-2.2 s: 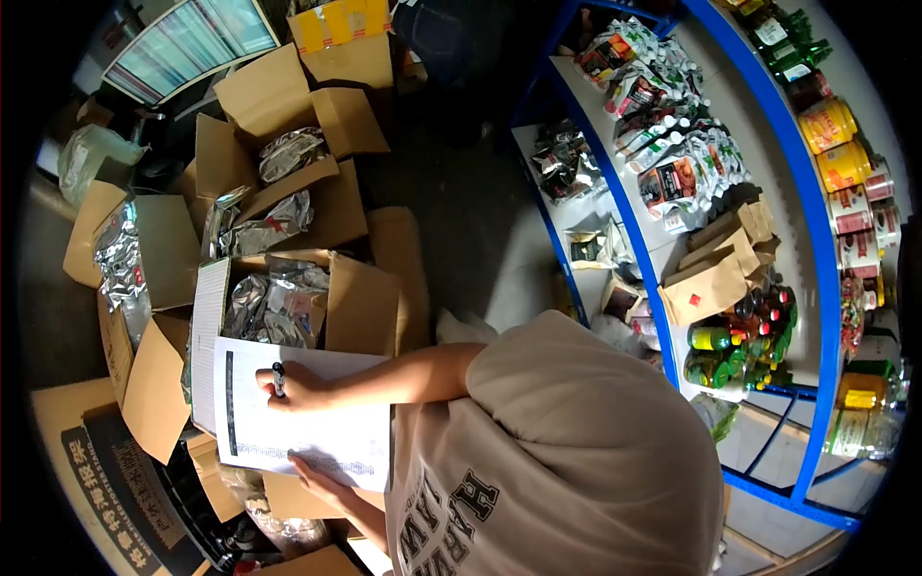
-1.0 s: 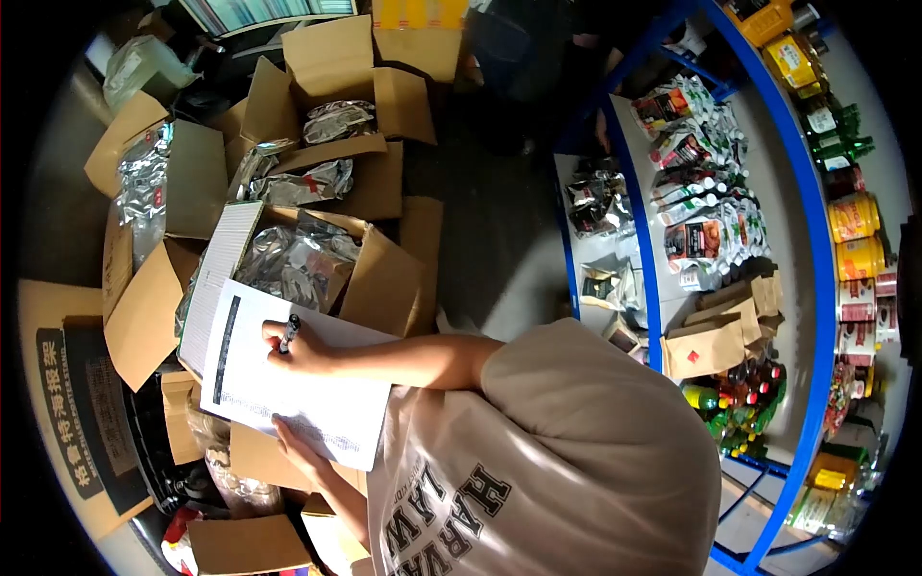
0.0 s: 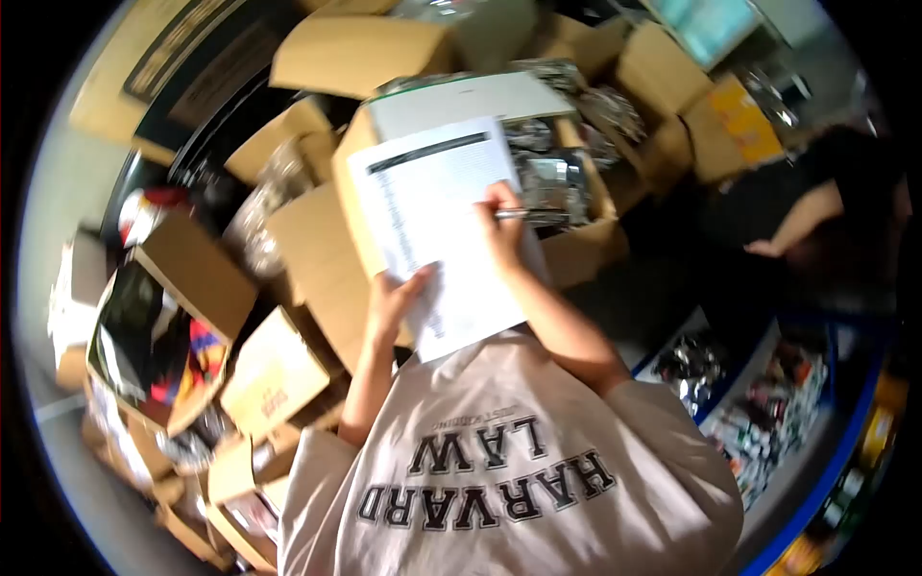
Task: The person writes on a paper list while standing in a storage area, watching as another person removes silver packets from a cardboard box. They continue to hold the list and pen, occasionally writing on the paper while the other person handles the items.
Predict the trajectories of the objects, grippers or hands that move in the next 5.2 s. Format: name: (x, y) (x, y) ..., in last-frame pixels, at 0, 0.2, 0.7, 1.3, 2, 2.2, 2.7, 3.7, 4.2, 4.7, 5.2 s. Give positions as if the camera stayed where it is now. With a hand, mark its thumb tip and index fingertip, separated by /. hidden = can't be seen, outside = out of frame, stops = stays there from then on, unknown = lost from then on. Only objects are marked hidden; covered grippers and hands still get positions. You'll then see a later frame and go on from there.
white printed paper list: (444, 235) (446, 242) (441, 244) (442, 246) (415, 280) stops
black pen: (524, 215) (517, 212) (506, 208) (500, 212) (454, 234) (449, 232) (442, 227) (455, 234) (452, 233) (478, 219) (477, 223)
left hand: (423, 270)/(418, 273) (427, 277)/(424, 293) (428, 282)/(432, 301) (427, 284)/(430, 291) (406, 316)/(415, 341) (406, 323)/(408, 358) (401, 324)/(415, 347) (399, 326)/(411, 354) (399, 325)/(413, 353) (400, 326)/(413, 351) (384, 312)/(395, 318)
right hand: (477, 205)/(487, 210) (472, 205)/(483, 210) (471, 204)/(482, 206) (457, 214)/(470, 216) (411, 240)/(436, 254) (401, 254)/(441, 258) (406, 234)/(439, 249) (424, 246)/(444, 255) (426, 248)/(445, 255) (441, 225)/(463, 240) (438, 228)/(463, 242)

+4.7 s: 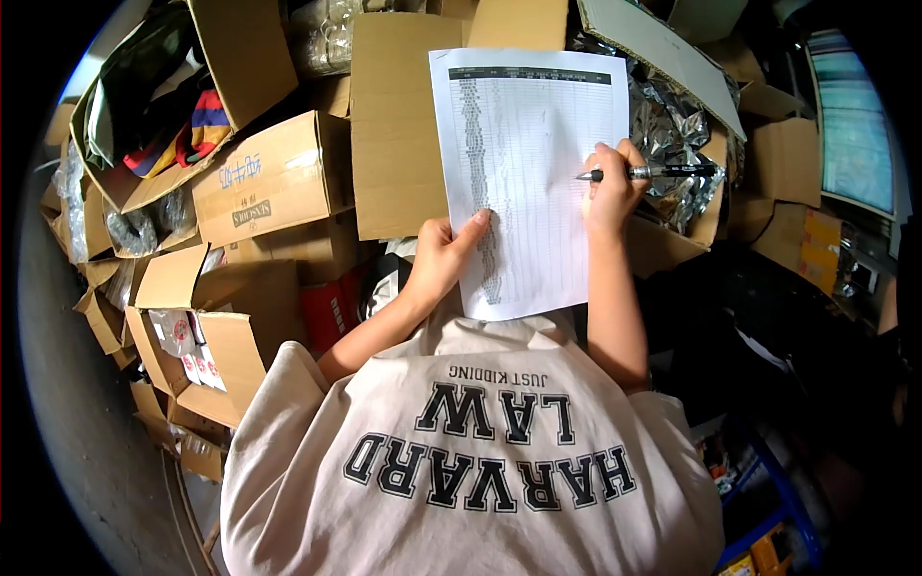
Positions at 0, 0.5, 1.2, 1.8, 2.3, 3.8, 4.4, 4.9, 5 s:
white printed paper list: (529, 181) (530, 178) (531, 177) (538, 172) (550, 145) (564, 263) (531, 314) (558, 268) (572, 283)
black pen: (645, 173) (643, 176) (639, 173) (638, 171) (695, 228) (480, 435) (462, 411) (463, 498) (456, 545)
left hand: (486, 217)/(479, 252) (478, 191)/(481, 204) (479, 189)/(484, 194) (477, 193)/(475, 183) (464, 168)/(470, 139) (520, 199)/(517, 173) (497, 228)/(507, 214) (496, 215)/(497, 204) (514, 230)/(512, 217)
right hand: (601, 147)/(614, 178) (599, 147)/(614, 181) (593, 149)/(610, 180) (598, 147)/(605, 176) (673, 191)/(662, 219) (521, 430)/(527, 413) (502, 398)/(483, 394) (491, 468)/(524, 460) (479, 530)/(518, 531)

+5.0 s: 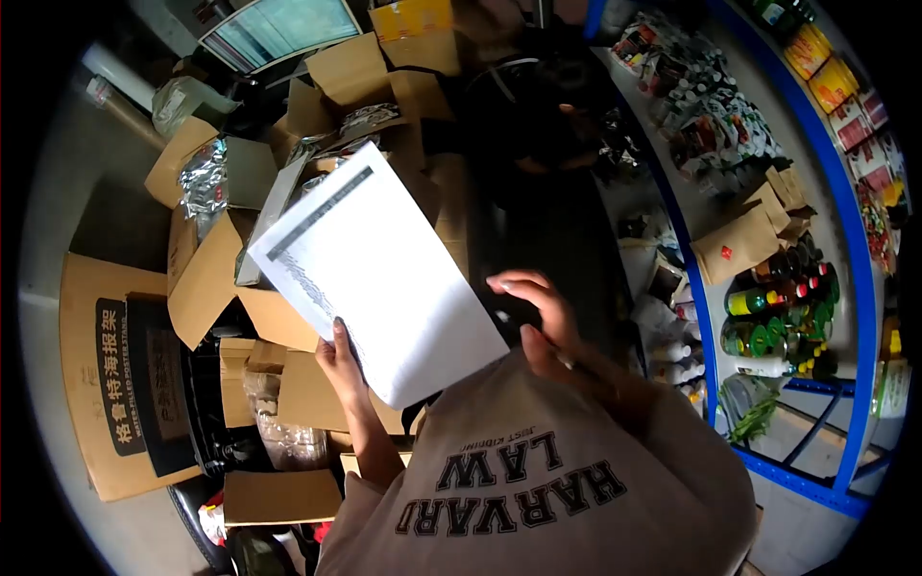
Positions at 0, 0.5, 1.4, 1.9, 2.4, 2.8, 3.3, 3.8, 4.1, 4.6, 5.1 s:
white printed paper list: (382, 278) (541, 219) (751, 223) (786, 246) (767, 241) (770, 249) (778, 242) (770, 236) (767, 241) (776, 239) (784, 245)
black pen: (555, 353) hidden hidden (817, 307) (820, 322) (823, 320) (826, 323) (821, 315) (816, 311) (822, 320) (825, 327)
left hand: (339, 323)/(346, 322) (477, 245)/(481, 261) (722, 265)/(710, 262) (769, 305)/(755, 324) (791, 455)/(806, 432) (819, 517)/(825, 508) (816, 528)/(824, 514) (808, 529)/(824, 512) (801, 483)/(813, 466) (755, 409)/(750, 401) (773, 399)/(761, 376)

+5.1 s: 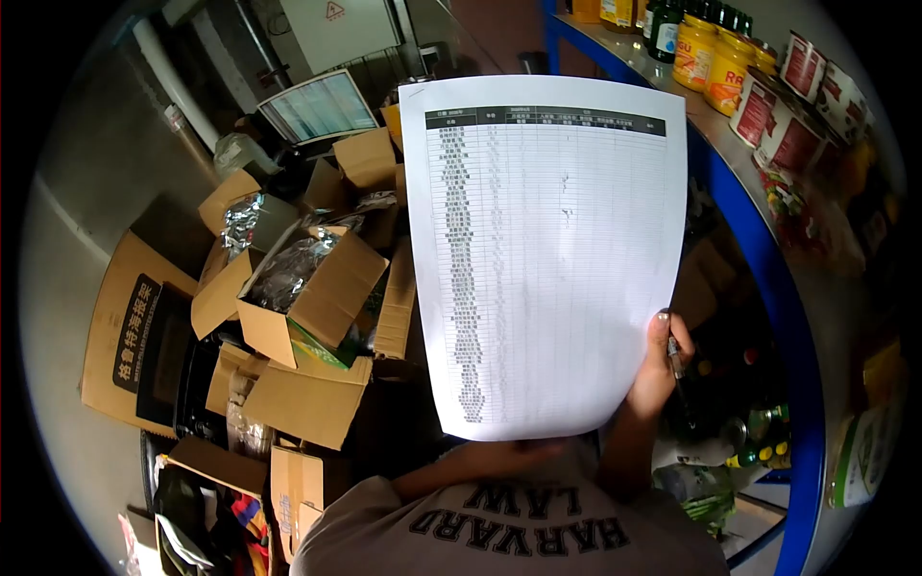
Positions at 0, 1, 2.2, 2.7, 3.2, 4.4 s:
white printed paper list: (545, 259) (523, 259) (445, 314) (435, 318) (373, 317) (348, 259)
black pen: (676, 367) (648, 363) (589, 350) (518, 316) (437, 302) (380, 259)
left hand: (560, 451)/(560, 425) (509, 400)/(514, 413) (467, 392)/(485, 412) (453, 405)/(461, 410) (401, 369)/(404, 364) (360, 351)/(370, 349)
right hand: (656, 317)/(646, 322) (627, 323)/(626, 321) (550, 321)/(545, 326) (485, 307)/(490, 311) (413, 293)/(416, 300) (374, 230)/(382, 240)

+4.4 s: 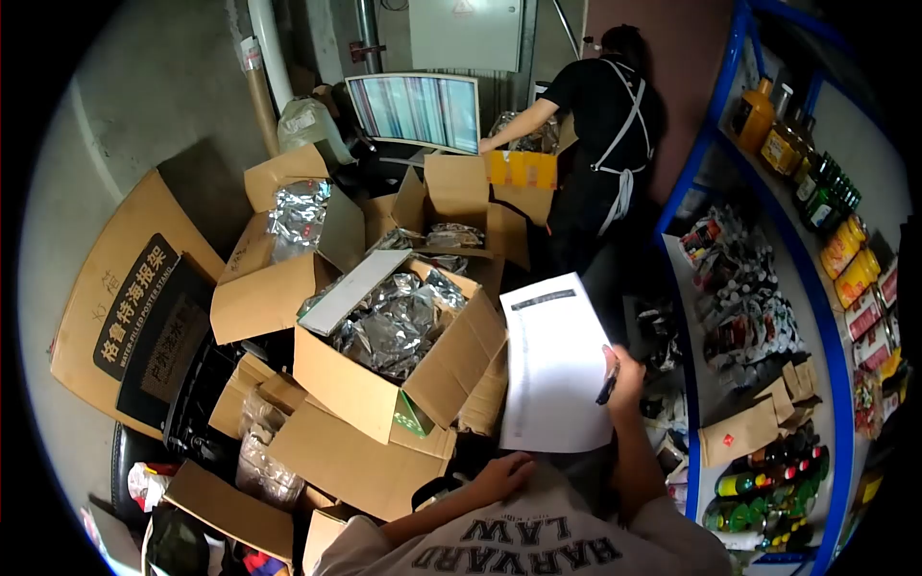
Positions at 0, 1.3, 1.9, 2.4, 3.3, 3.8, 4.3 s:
white printed paper list: (555, 367) (691, 273) (555, 351) (734, 385) (694, 324) (616, 414) (676, 486)
black pen: (608, 384) (593, 307) (644, 341) (657, 354) (628, 355) (662, 405) (703, 419)
left hand: (530, 467)/(531, 461) (511, 460)/(516, 453) (513, 470)/(515, 465) (526, 467)/(529, 465) (491, 427)/(513, 424) (561, 435)/(528, 426) (629, 491)/(631, 468)
right hand: (607, 348)/(609, 361) (634, 305)/(617, 302) (630, 334)/(622, 334) (685, 357)/(676, 357) (666, 350)/(642, 339) (648, 386)/(651, 392) (724, 414)/(703, 419)

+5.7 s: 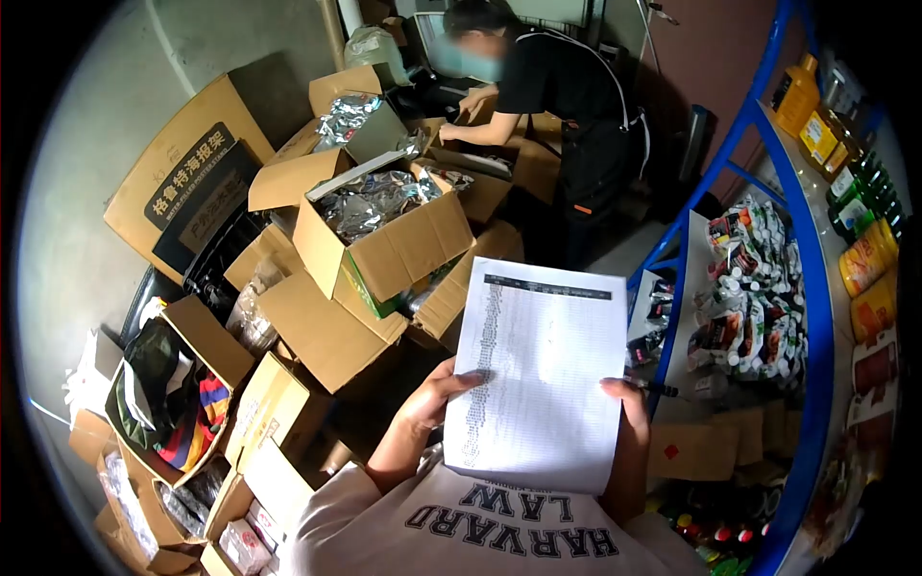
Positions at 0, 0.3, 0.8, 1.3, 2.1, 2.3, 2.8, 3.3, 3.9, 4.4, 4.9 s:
white printed paper list: (539, 377) (537, 491) (548, 474) (546, 381) (552, 473) (552, 387) (541, 417) (543, 378) (538, 374) (534, 419) (529, 442)
black pen: (651, 386) (656, 423) (650, 431) (650, 414) (624, 412) (644, 420) (654, 424) (644, 418) (629, 407) (634, 404) (611, 389)
left hand: (478, 382)/(493, 364) (462, 436)/(505, 421) (458, 432)/(485, 434) (459, 402)/(490, 396) (454, 421)/(466, 416) (468, 424)/(500, 393) (476, 412)/(497, 379) (468, 401)/(492, 378) (454, 393)/(490, 387) (471, 387)/(492, 369) (468, 385)/(474, 384)
right hand: (606, 387)/(596, 376) (642, 433)/(608, 434) (617, 431)/(608, 421) (610, 414)/(600, 376) (636, 425)/(626, 418) (609, 423)/(595, 380) (605, 423)/(597, 384) (600, 411)/(589, 375) (594, 396)/(573, 371) (609, 404)/(595, 374) (622, 400)/(613, 388)

